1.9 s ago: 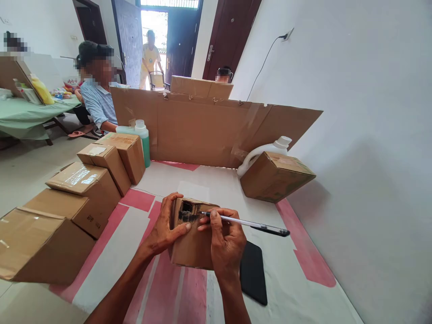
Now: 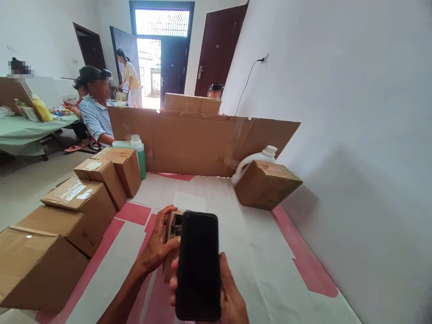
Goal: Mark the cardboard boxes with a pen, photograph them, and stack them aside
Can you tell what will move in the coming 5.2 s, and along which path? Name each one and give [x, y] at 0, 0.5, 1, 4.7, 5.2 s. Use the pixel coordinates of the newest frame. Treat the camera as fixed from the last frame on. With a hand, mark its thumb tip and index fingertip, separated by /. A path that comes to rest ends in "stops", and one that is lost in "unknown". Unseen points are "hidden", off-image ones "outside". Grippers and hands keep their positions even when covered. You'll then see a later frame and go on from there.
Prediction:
black smartphone: [198, 265] [178, 255] [196, 259] hidden hidden
right hand: [221, 251]/[184, 257] [198, 241]/[167, 249] [206, 245]/[180, 240] [142, 248]/[144, 239] [57, 314]/[87, 254]

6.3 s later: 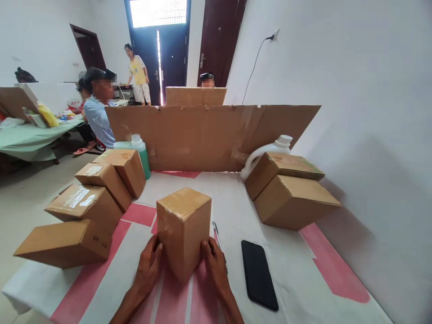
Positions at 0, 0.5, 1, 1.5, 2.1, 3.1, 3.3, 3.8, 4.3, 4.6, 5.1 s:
black and clear pen: [218, 239] [218, 239] [218, 239] [218, 239] [218, 239] [218, 239] [218, 239] [222, 243] [231, 249] [242, 242] [223, 246]
long taped cardboard box: [184, 232] [181, 218] [183, 217] [185, 218] [181, 232] [180, 291] [184, 293] [178, 304] [177, 308] [177, 309] [180, 304]
left hand: [162, 244]/[164, 233] [169, 237]/[166, 218] [161, 197]/[161, 191] [157, 205]/[159, 205] [156, 238]/[154, 247] [184, 237]/[177, 236] [184, 246]/[176, 243] [189, 258]/[180, 244] [192, 268]/[179, 247] [191, 267]/[179, 248] [190, 263]/[180, 247]
right hand: [203, 242]/[199, 239] [210, 233]/[196, 228] unknown

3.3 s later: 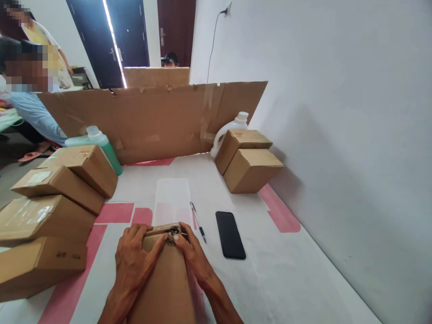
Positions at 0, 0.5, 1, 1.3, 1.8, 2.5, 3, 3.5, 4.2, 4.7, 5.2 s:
black and clear pen: [198, 221] [198, 220] [201, 227] [210, 218] [194, 225] [186, 227] stops
black smartphone: [230, 235] [230, 235] [230, 235] [230, 235] [230, 235] [228, 231] [224, 244] [180, 284] [188, 278] [191, 279] [223, 243]
long taped cardboard box: [164, 279] [162, 290] [163, 294] [163, 295] [164, 288] [164, 295] [161, 300] [147, 316] [152, 307] [154, 305] [164, 282]
left hand: [162, 234]/[155, 233] [169, 244]/[160, 233] [173, 251]/[160, 236] [172, 250]/[160, 236] [170, 247]/[160, 235] [174, 259]/[162, 240] [174, 257]/[161, 238] [158, 248]/[163, 246] [161, 254]/[163, 242] [165, 254]/[163, 239] [167, 247]/[160, 236]
right hand: [179, 232]/[176, 224] [199, 225]/[204, 232] [191, 229]/[191, 236] [200, 219]/[200, 225] [201, 226]/[206, 227] [225, 242]/[236, 238] [221, 246]/[222, 242] [193, 259]/[164, 279] [196, 259]/[172, 261] [197, 256]/[172, 262] [229, 231]/[227, 245]

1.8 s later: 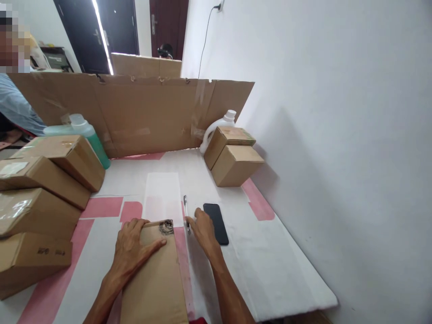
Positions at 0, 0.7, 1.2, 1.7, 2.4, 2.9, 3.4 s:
black smartphone: [217, 222] [214, 221] [210, 232] [171, 269] [180, 262] [183, 263] [211, 232]
long taped cardboard box: [155, 274] [155, 281] [153, 285] [139, 302] [144, 293] [146, 291] [156, 270]
left hand: [162, 237]/[151, 227] [166, 247]/[153, 231] [165, 245]/[152, 229] [150, 239]/[154, 236] [152, 244]/[154, 232] [157, 243]/[154, 230] [158, 237]/[151, 227]
right hand: [191, 217]/[195, 218] [212, 230]/[222, 226] [209, 234]/[210, 230] [184, 246]/[156, 265] [187, 245]/[164, 248] [188, 243]/[164, 249] [216, 220]/[213, 233]

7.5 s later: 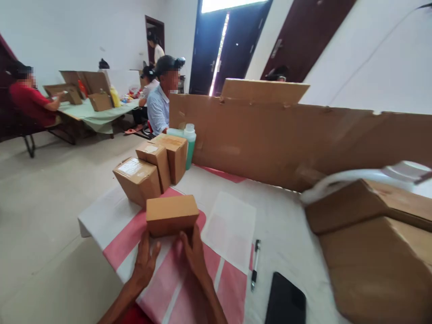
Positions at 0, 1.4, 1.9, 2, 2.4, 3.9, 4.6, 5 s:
black and clear pen: [255, 264] [255, 264] [255, 264] [255, 264] [255, 264] [309, 264] [282, 248] [303, 237]
flat printed cardboard box: [172, 215] [201, 225] [187, 233] [180, 241] [202, 237] [217, 258] [229, 260] [229, 263]
left hand: [155, 242]/[149, 226] [172, 214]/[175, 213] unknown
right hand: [184, 232]/[190, 218] [213, 268]/[210, 244] [175, 269]/[167, 247] [155, 284]/[149, 261] [195, 243]/[196, 217] [285, 257]/[284, 267] [254, 239]/[248, 242] [277, 228]/[277, 242]

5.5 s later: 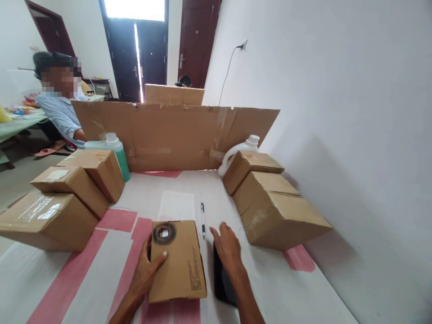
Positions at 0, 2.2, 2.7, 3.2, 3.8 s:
black smartphone: [221, 277] [175, 264] [176, 271] [191, 270] [197, 261]
flat printed cardboard box: [177, 260] hidden [199, 249] [161, 264] [165, 267]
right hand: [213, 231]/[217, 234] [185, 251]/[165, 251] [189, 256]/[164, 258] [203, 259]/[182, 257] [207, 248]/[186, 246]

